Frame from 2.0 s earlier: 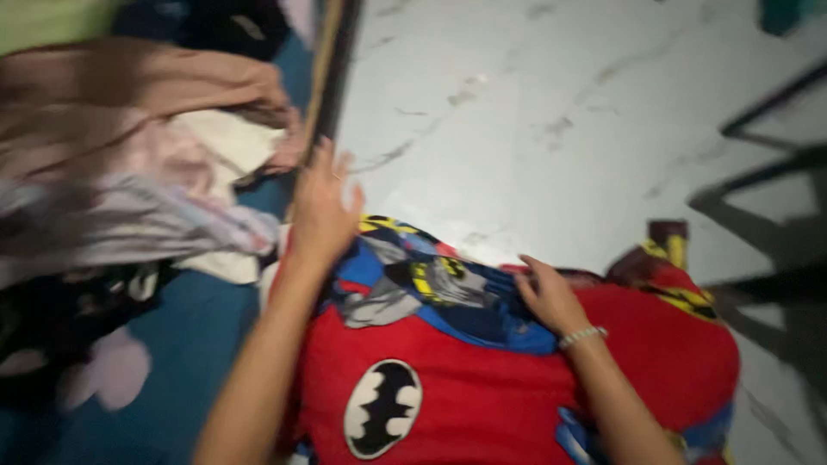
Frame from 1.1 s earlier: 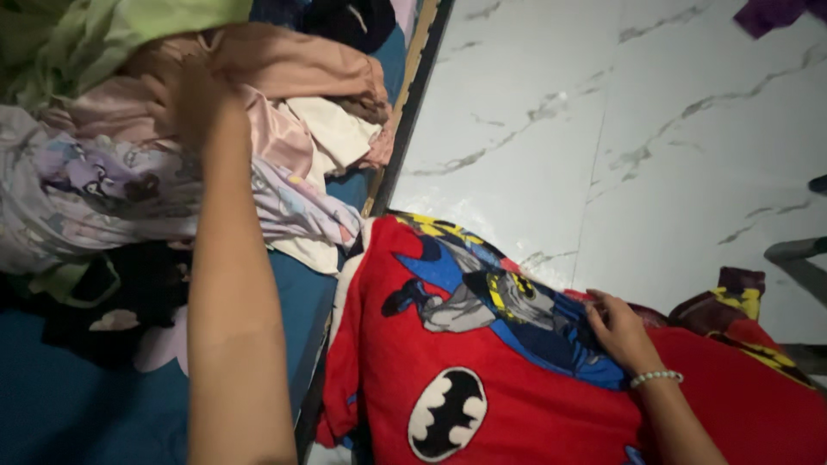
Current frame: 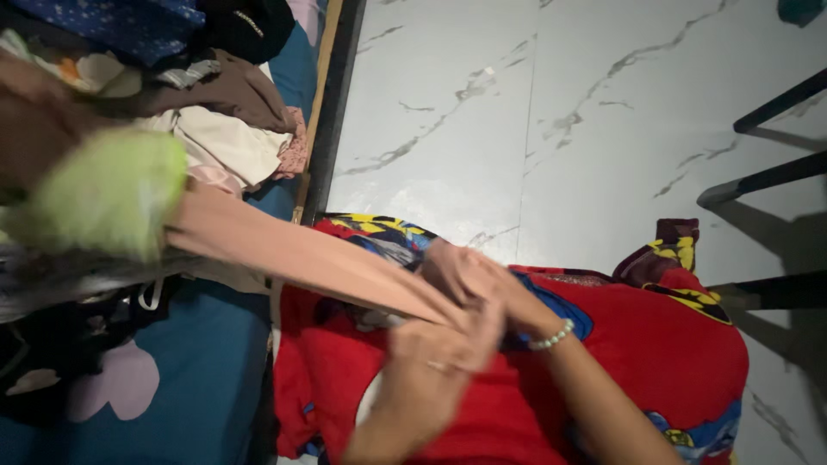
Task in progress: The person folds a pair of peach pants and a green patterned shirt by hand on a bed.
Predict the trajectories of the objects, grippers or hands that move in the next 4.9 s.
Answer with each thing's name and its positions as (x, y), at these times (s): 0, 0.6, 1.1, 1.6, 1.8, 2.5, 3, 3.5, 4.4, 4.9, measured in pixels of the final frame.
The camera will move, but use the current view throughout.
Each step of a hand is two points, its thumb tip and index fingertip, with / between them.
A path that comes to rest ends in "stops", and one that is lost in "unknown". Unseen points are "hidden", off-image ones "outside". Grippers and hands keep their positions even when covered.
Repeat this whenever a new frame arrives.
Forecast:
peach pants with white stripes: (310, 258) (323, 249) (410, 255) (469, 313) (469, 313) (491, 244) (564, 261) (564, 261) (520, 302) (531, 341)
left hand: (468, 359)/(467, 344) (369, 286)/(331, 247) (344, 240)/(331, 228) (516, 384)/(523, 364) (521, 405)/(522, 385) (535, 303)/(523, 247) (559, 272)/(547, 207) (565, 250)/(558, 239) (486, 278)/(508, 275) (491, 330)/(510, 333)
right hand: (460, 261)/(445, 250) (509, 303)/(483, 285) (578, 310)/(552, 291) (588, 310)/(573, 324) (556, 300)/(548, 290) (568, 211)/(560, 192) (650, 260)/(637, 230) (608, 269)/(646, 211) (577, 294)/(544, 277) (563, 315)/(540, 298)

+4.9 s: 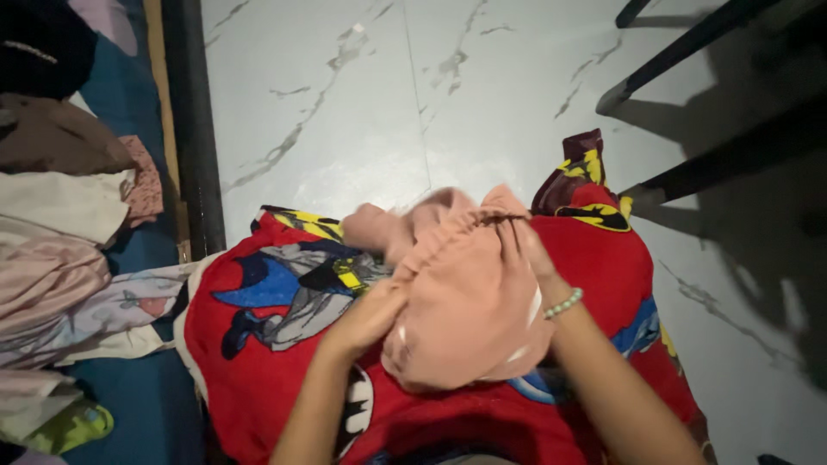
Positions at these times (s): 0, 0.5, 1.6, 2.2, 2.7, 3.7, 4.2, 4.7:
peach pants with white stripes: (459, 291) (441, 292) (438, 237) (445, 238) (454, 223) (434, 231) (449, 214) (446, 195)
left hand: (412, 295)/(435, 291) (417, 294)/(428, 305) (375, 218)/(358, 224) (462, 282)/(416, 227) (454, 208)/(445, 177) (416, 211)/(440, 204) (387, 190)/(346, 167) (442, 194)/(450, 215)
right hand: (476, 259)/(454, 248) (512, 274)/(486, 258) (510, 242)/(529, 244) (494, 234)/(495, 222) (480, 271)/(492, 261) (472, 231)/(464, 214) (528, 178)/(523, 184) (474, 200)/(469, 182)

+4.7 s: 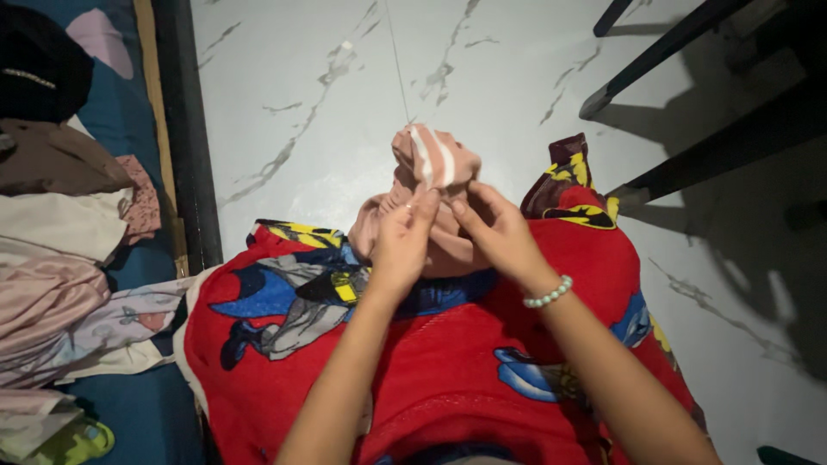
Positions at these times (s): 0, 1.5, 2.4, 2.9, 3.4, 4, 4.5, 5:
peach pants with white stripes: (433, 200) (468, 189) (443, 190) (428, 214) (385, 284) (410, 268) (442, 236) (400, 214)
left hand: (428, 199)/(438, 219) (462, 207)/(450, 194) (322, 140)/(347, 135) (439, 200)/(447, 200) (389, 268)/(403, 263) (427, 229)/(438, 225) (425, 234)/(430, 231) (319, 171)/(333, 171)
right hand: (459, 203)/(454, 187) (492, 191)/(484, 205) (528, 138)/(501, 144) (448, 209)/(435, 209) (431, 251)/(426, 230) (456, 188)/(427, 195) (491, 164)/(491, 187) (490, 166)/(487, 166)

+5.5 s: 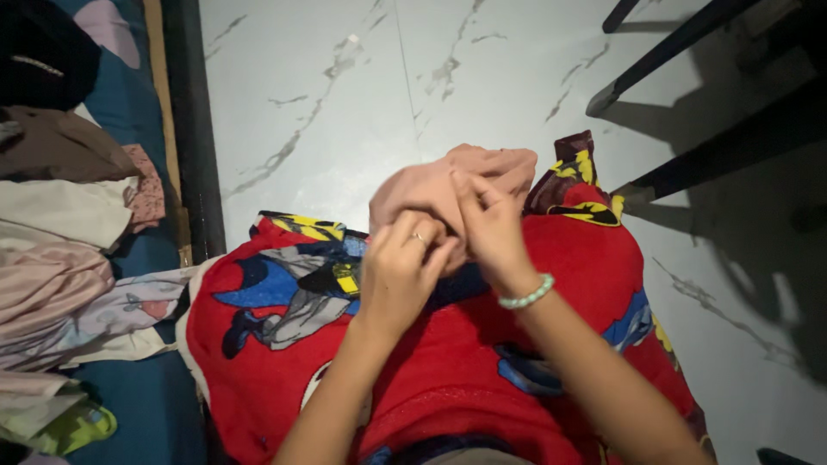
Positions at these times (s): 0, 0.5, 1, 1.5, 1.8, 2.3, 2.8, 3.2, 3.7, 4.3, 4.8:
peach pants with white stripes: (439, 196) (450, 208) (433, 211) (383, 160) (395, 161) (478, 184) (409, 151) (427, 222) (427, 234) (423, 216) (413, 222)
left hand: (449, 245)/(437, 234) (409, 252)/(399, 229) (406, 261)/(392, 235) (144, 136)/(150, 136) (119, 115)/(85, 104) (448, 183)/(454, 180) (283, 117)/(329, 117) (394, 230)/(384, 217) (394, 232)/(396, 226) (405, 206)/(397, 215) (355, 204)/(343, 197)
right hand: (458, 176)/(441, 181) (387, 280)/(374, 288) (416, 227)/(421, 212) (546, 162)/(545, 156) (568, 126)/(550, 142) (598, 65)/(582, 53) (496, 138)/(480, 156) (428, 330)/(427, 312) (437, 275)/(437, 254) (427, 264)/(444, 248) (479, 194)/(474, 212)

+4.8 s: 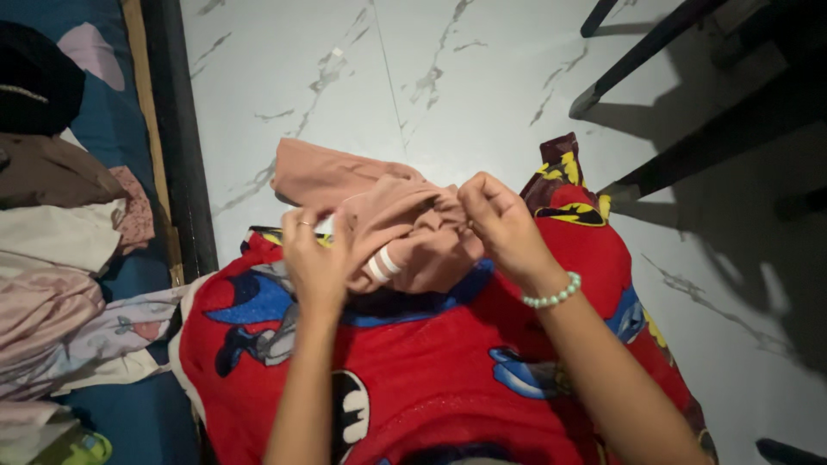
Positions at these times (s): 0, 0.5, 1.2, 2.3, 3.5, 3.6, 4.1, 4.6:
peach pants with white stripes: (403, 226) (442, 218) (417, 228) (414, 213) (375, 236) (381, 241) (392, 242) (421, 218)
left hand: (345, 211)/(333, 205) (375, 223)/(382, 208) (397, 212)/(403, 213) (360, 195)/(344, 181) (383, 268)/(380, 265) (391, 266)/(388, 264) (391, 257)/(392, 262) (274, 255)/(284, 263)
right hand: (467, 196)/(462, 214) (556, 142)/(536, 172) (462, 230)/(470, 205) (463, 191)/(440, 192) (453, 218)/(438, 223) (445, 215)/(426, 225) (441, 211)/(431, 198) (576, 150)/(563, 149)

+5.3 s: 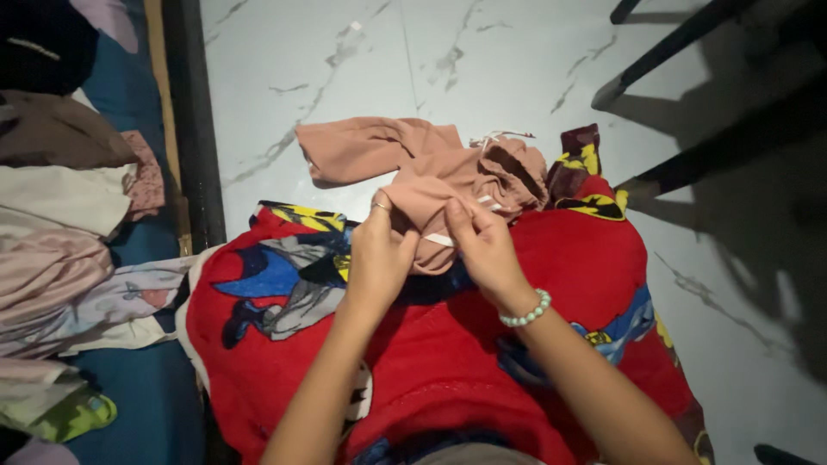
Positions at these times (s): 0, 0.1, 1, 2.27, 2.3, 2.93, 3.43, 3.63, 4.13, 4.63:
peach pants with white stripes: (439, 183) (438, 183) (428, 198) (433, 179) (432, 180) (465, 164) (476, 104) (450, 188) (482, 193) (474, 189)
left hand: (414, 223)/(396, 203) (414, 232)/(401, 226) (319, 268)/(328, 221) (367, 85)/(394, 54) (357, 92)/(390, 72) (376, 103)/(354, 85) unknown
right hand: (448, 205)/(431, 197) (461, 206)/(433, 202) (501, 184)/(494, 207) (534, 142)/(550, 147) (538, 147)/(555, 150) (636, 83)/(658, 67) (695, 21)/outside (625, 126)/(640, 102) (544, 156)/(557, 145) (523, 175)/(502, 128)

